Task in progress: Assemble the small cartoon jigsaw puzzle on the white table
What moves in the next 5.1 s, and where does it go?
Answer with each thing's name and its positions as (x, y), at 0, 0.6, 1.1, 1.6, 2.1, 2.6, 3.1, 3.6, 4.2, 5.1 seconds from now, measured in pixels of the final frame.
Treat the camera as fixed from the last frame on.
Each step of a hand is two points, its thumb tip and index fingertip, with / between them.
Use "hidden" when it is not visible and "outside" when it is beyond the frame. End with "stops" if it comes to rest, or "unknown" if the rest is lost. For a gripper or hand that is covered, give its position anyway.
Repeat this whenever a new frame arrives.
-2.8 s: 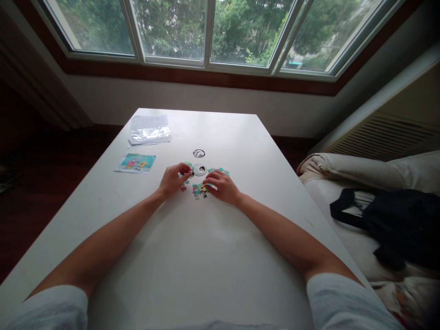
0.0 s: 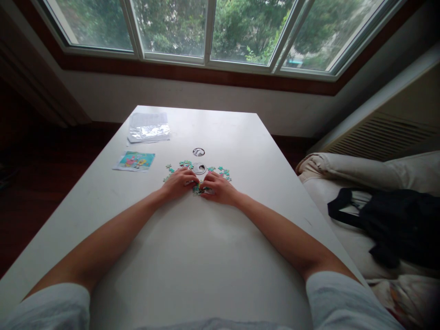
left hand: (197, 183)/(200, 185) (197, 185)/(200, 185) (199, 190)/(193, 188) (190, 177)/(192, 172) (191, 178)/(192, 167) (192, 179)/(194, 170) (188, 173)/(194, 171) (177, 168)/(183, 166) (178, 170)/(183, 167) (178, 176)/(181, 174)
right hand: (202, 195)/(201, 191) (203, 193)/(203, 193) (204, 194)/(200, 194) (202, 194)/(201, 196) (213, 174)/(213, 165) (210, 179)/(208, 170) stops

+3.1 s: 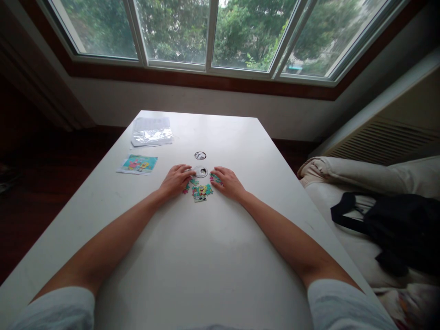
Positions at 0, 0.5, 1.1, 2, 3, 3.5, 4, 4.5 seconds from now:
left hand: (190, 177)/(196, 174) (179, 171)/(185, 170) (181, 173)/(185, 170) (180, 179)/(184, 177) (183, 179)/(184, 177) (177, 174)/(180, 174) (177, 178)/(181, 176) (177, 178)/(178, 178)

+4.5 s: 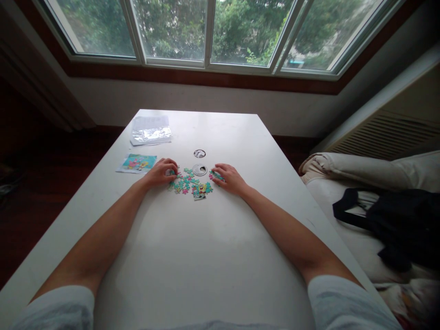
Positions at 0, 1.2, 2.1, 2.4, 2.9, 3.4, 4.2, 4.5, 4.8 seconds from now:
left hand: (176, 176)/(177, 176) (178, 177)/(179, 176) (177, 176)/(178, 175) (177, 176)/(178, 176) (178, 177)/(179, 175) (179, 176)/(179, 175) (178, 174)/(182, 171) (175, 168)/(177, 165) (173, 168)/(175, 166)

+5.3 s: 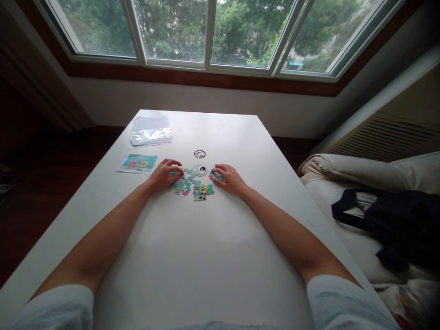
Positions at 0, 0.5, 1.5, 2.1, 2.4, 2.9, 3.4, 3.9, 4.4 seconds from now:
pink and teal jigsaw piece: hidden hidden (179, 177) (182, 176) (184, 174) (189, 178) (193, 175) (194, 174) (196, 179)
left hand: (179, 176)/(184, 175) (179, 177)/(184, 175) (179, 180)/(180, 177) (180, 177)/(183, 175) (183, 175)/(186, 172) (191, 179)/(191, 177) (196, 175)/(192, 175) (195, 175)/(196, 171) (196, 180)/(196, 177)
right hand: (213, 180)/(211, 172) (213, 180)/(211, 172) (213, 180)/(211, 172) (213, 179)/(211, 172) (207, 188)/(203, 182) (205, 194)/(205, 191) (206, 195)/(205, 188) stops

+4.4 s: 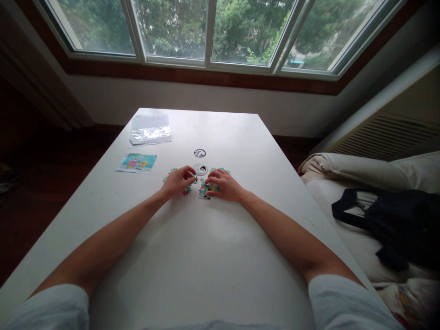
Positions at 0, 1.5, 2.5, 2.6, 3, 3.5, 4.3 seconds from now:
pink and teal jigsaw piece: (196, 179) (198, 188) stops
left hand: (196, 180)/(196, 177) (196, 185)/(196, 186) (191, 178)/(191, 179) (188, 176)/(189, 175) (191, 177)/(188, 167) (194, 180)/(192, 167) (184, 167)/(184, 161)
right hand: (206, 195)/(205, 186) (207, 193)/(203, 185) (221, 170)/(218, 168) (224, 168)/(220, 165) (213, 177)/(214, 167) (211, 174)/(210, 164) (214, 169)/(210, 163)

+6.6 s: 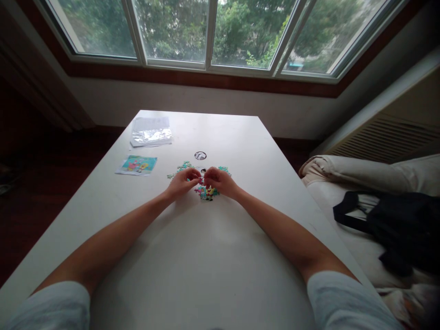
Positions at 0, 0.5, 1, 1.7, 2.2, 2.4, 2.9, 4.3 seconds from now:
pink jigsaw piece: (201, 180) (199, 189) (199, 192) stops
left hand: (201, 180)/(201, 178) (198, 190)/(197, 190) (198, 192)/(198, 193) (200, 194)/(199, 195) (200, 193)/(200, 196) (200, 193)/(199, 196) (197, 187)/(196, 189) (185, 175)/(186, 174)

